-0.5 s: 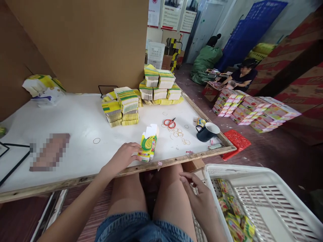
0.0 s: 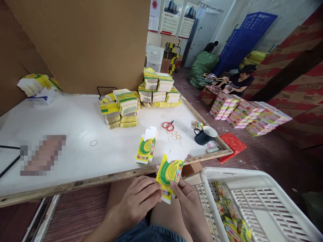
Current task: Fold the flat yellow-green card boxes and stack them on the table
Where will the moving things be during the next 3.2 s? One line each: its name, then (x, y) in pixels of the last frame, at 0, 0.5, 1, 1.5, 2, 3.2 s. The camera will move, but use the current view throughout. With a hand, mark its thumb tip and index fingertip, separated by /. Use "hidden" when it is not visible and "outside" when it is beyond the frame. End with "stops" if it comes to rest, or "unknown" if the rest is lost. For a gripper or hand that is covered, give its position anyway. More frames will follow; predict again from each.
yellow-green card box: (170, 173) (158, 198) (160, 197) (158, 192) (160, 206) (160, 208)
left hand: (152, 200)/(164, 194) (153, 195)/(163, 178) (158, 191)/(163, 183) (155, 189)/(147, 174) (159, 205)/(156, 191) (158, 202)/(162, 185)
right hand: (174, 181)/(165, 176) (162, 193)/(155, 195) (161, 197)/(157, 210) (165, 192)/(164, 183) (167, 197)/(164, 185) (164, 200)/(161, 183)

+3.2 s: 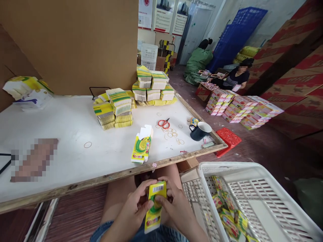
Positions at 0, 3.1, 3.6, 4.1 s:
yellow-green card box: (141, 147) (151, 182) (148, 189) (152, 195)
left hand: (154, 200)/(157, 183) (148, 188)/(147, 169) (145, 206)/(147, 188) (148, 207)/(152, 177)

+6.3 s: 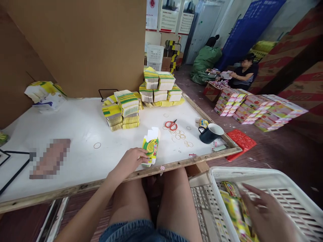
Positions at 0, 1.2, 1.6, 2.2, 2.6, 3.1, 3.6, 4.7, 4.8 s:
yellow-green card box: (149, 149) (155, 208) (154, 196) (155, 207) (155, 215) (154, 213) (156, 206) (222, 202) (258, 198)
left hand: (147, 160)/(151, 159) (156, 213)/(165, 184) (153, 191)/(153, 177) (157, 212)/(157, 189) (158, 225)/(156, 187) (153, 215)/(163, 191) (154, 205)/(156, 183) (161, 183)/(163, 166) (153, 168)/(155, 153)
right hand: (231, 188)/(231, 184) (161, 202)/(156, 194) (160, 204)/(160, 215) (167, 201)/(166, 184) (166, 201)/(163, 204) (164, 201)/(163, 187) (162, 197)/(161, 184) (227, 193)/(225, 190) (252, 195)/(251, 190)

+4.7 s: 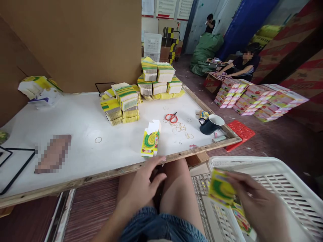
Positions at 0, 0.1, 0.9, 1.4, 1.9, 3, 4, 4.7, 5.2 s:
yellow-green card box: (222, 188) (256, 183) hidden hidden hidden hidden hidden hidden hidden
yellow-green card box: (150, 141) (150, 141) (168, 167) (158, 185) (156, 180) (158, 191) (165, 201) (164, 195) (205, 185)
left hand: (163, 173)/(164, 157) (154, 159)/(156, 145) (161, 190)/(174, 186) (153, 186)/(168, 169) (158, 175)/(164, 174) (164, 181)/(166, 189) (164, 198)/(160, 170) (163, 189)/(165, 172) (166, 174)/(167, 160)
right hand: (227, 179)/(225, 177) (251, 181)/(250, 177) (181, 171)/(174, 177) (168, 181)/(166, 180) (164, 185)/(163, 183) (168, 182)/(163, 178) (174, 181)/(170, 173) (169, 184)/(167, 173) (214, 178)/(210, 177)

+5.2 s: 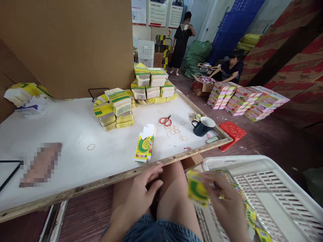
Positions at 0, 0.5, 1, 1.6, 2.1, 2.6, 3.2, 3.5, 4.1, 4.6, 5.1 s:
yellow-green card box: (145, 145) (145, 146) (172, 167) (160, 186) (159, 185) (159, 183) (161, 206) (160, 200) (162, 205) (170, 209) hidden
left hand: (159, 179)/(161, 165) (141, 158)/(144, 155) (159, 202)/(170, 192) (158, 192)/(166, 173) unknown
right hand: (206, 180)/(202, 179) (192, 178)/(190, 175) (175, 175)/(168, 173) (167, 184)/(163, 181) unknown

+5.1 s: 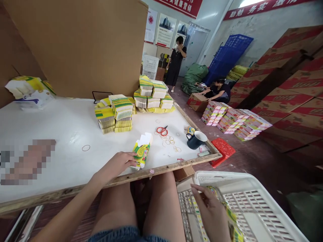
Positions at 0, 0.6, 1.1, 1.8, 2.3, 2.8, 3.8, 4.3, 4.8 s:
yellow-green card box: (141, 153) (149, 190) (148, 200) (150, 213) (150, 211) (149, 208) hidden hidden hidden
left hand: (136, 162)/(139, 161) (141, 198)/(141, 175) (146, 194)/(152, 185) (147, 210)/(149, 195) (148, 202)/(150, 188) (150, 201)/(152, 184) (153, 192)/(153, 173) (135, 169)/(140, 161) (130, 153)/(136, 153)
right hand: (193, 191)/(190, 189) (157, 190)/(156, 188) (152, 199)/(151, 199) (157, 200)/(152, 199) (161, 197)/(154, 188) (154, 197)/(153, 185) unknown

